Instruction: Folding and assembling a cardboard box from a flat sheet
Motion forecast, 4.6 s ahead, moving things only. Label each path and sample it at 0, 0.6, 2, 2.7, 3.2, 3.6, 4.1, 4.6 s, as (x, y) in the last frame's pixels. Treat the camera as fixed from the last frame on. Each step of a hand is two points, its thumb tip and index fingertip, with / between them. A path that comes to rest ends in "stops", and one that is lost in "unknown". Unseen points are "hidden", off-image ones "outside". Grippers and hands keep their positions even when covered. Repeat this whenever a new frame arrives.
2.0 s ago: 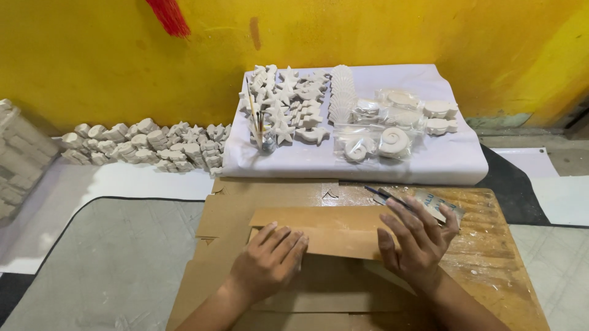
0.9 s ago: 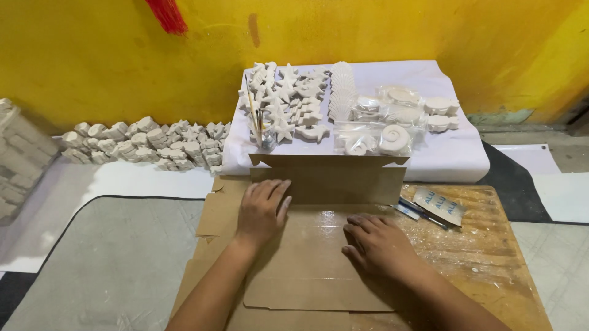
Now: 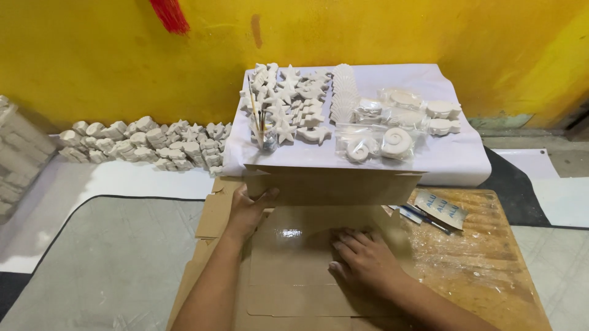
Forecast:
brown die-cut cardboard box blank: (327, 234) (325, 235) (339, 240) (338, 239) (337, 234) (330, 241) (313, 250) (312, 257)
left hand: (277, 188)/(271, 185) (276, 191)/(273, 199) (275, 234)/(278, 221) (313, 181)/(310, 203) (324, 245)/(334, 187) (304, 197)/(300, 203) (245, 210)/(246, 216) (247, 237)/(251, 239)
right hand: (329, 263)/(333, 242) (331, 253)/(331, 231) (350, 261)/(347, 251) (330, 249)/(328, 219) (340, 254)/(354, 240) (347, 242)/(351, 225) (355, 238)/(362, 228) (334, 257)/(339, 233)

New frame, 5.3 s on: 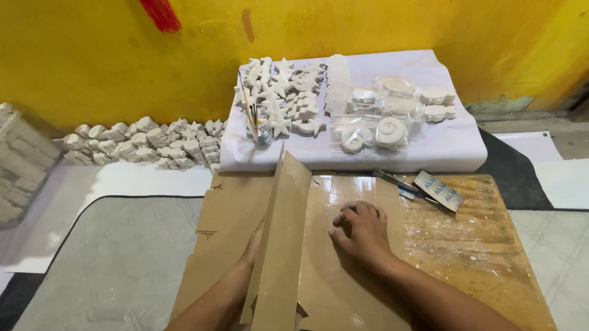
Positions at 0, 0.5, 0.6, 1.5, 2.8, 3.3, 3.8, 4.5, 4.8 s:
brown die-cut cardboard box blank: (313, 253) (325, 254) (322, 254) (356, 252) (382, 247) (384, 249) (383, 251) (378, 256) (376, 254)
left hand: (270, 213)/(298, 218) (273, 216)/(303, 214) (269, 215)/(277, 213) (305, 221)/(325, 206) (361, 233)/(341, 209) (375, 243)/(343, 211) (360, 247)/(353, 219) (359, 256)/(351, 228) (355, 266)/(348, 233)
right hand: (334, 232)/(337, 223) (329, 229)/(337, 223) (329, 230)/(336, 223) (364, 208)/(360, 210) (402, 198)/(393, 196) (401, 188)/(404, 175) (399, 197)/(414, 169) (335, 224)/(327, 200) (339, 216)/(327, 197)

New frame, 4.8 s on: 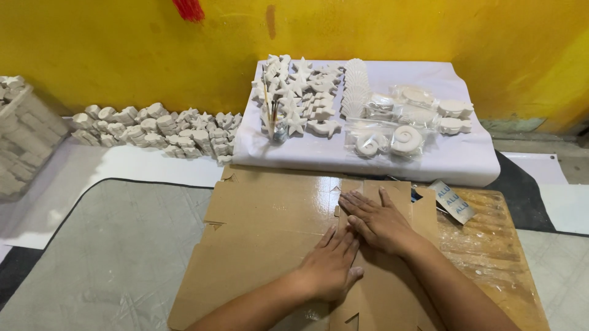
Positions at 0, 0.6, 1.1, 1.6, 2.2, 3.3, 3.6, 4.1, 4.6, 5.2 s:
brown die-cut cardboard box blank: (387, 260) (384, 261) (384, 260) (385, 259) (372, 258) (356, 257) (351, 250) (381, 251) (410, 236) (416, 241)
left hand: (365, 270)/(359, 237) (337, 253)/(337, 235) (343, 281)/(329, 271) (337, 280)/(328, 274) (311, 264)/(311, 265) (319, 252)/(308, 237) (319, 236)/(323, 219) (353, 218)/(361, 203) (353, 206)/(345, 187) (325, 175)/(349, 185)
right hand: (351, 219)/(340, 198) (349, 218)/(340, 196) (349, 218)/(340, 196) (350, 217)/(341, 195) (351, 220)/(343, 197) (338, 232)/(338, 206) (353, 215)/(354, 192) (366, 218)/(367, 199) (396, 191)/(405, 189) (438, 188)/(432, 193)

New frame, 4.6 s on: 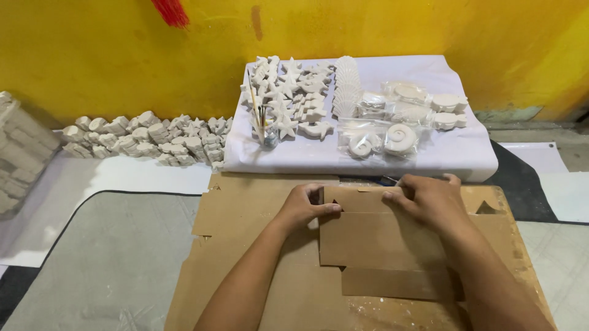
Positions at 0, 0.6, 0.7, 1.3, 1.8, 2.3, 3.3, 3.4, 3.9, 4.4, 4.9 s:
brown die-cut cardboard box blank: (405, 241) (411, 246) (399, 243) (367, 253) (367, 256) (369, 261) (366, 267) (366, 268) (367, 261) (363, 258) (356, 259)
left hand: (345, 213)/(337, 192) (315, 181)/(340, 190) (315, 181)/(338, 192) (327, 213)/(324, 202) (321, 217)/(321, 205) (327, 208)/(325, 209) (329, 204)/(319, 213) (329, 204)/(319, 214) (323, 212)/(317, 217) (321, 212)/(311, 213) (315, 208)/(307, 211)
right hand: (388, 194)/(399, 191) (430, 190)/(426, 195) (410, 188)/(411, 202) (343, 209)/(341, 199) (345, 212)/(343, 203) (339, 215)/(337, 208) (337, 216)/(336, 213) (338, 214)/(337, 214) (335, 208)/(340, 212) (347, 206)/(356, 210) (361, 207)/(367, 210)

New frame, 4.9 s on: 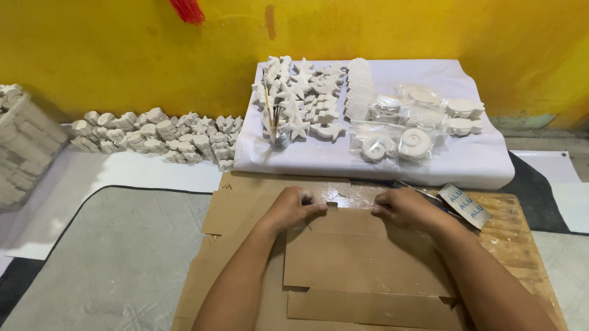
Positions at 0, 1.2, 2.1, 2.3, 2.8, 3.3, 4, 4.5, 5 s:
brown die-cut cardboard box blank: (368, 263) (367, 263) (350, 251) (352, 251) (351, 246) (357, 242) (359, 248) (368, 245) (371, 235)
left hand: (328, 210)/(319, 213) (322, 214)/(318, 214) (314, 196)/(304, 196) (314, 194)/(305, 196) (305, 186)/(302, 188) (308, 188)/(309, 200) (309, 248)/(325, 207) (329, 281)/(338, 203) (352, 299)/(353, 206)
right hand: (373, 210)/(379, 214) (389, 216)/(392, 219) (403, 207)/(405, 214) (403, 203)/(403, 209) (360, 282)/(349, 205) (360, 280)/(329, 224) (400, 221)/(432, 200) (422, 193)/(416, 183) (425, 185)/(417, 179)

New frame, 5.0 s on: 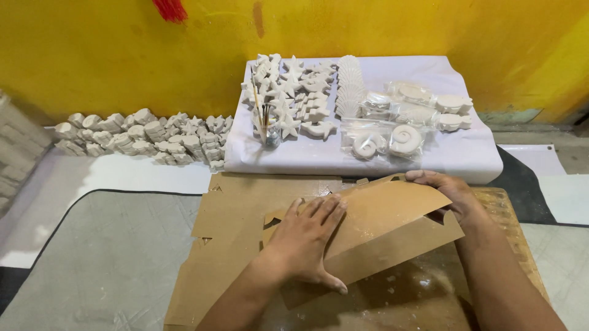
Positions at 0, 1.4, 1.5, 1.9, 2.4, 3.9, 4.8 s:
brown die-cut cardboard box blank: (364, 232) (356, 202) (361, 199) (367, 197) (365, 195) (366, 188) (365, 186)
left hand: (347, 296)/(345, 203) (301, 182)/(291, 183) (330, 207)/(316, 198) (352, 277)/(353, 229) (351, 266)/(342, 259) (319, 236)/(323, 236) (341, 230)/(324, 218)
right hand: (416, 180)/(408, 175) (422, 168)/(430, 182) (427, 165)/(429, 176) (433, 162)/(449, 156) (369, 269)/(364, 237) (405, 247)/(403, 248) (382, 234)/(402, 235)

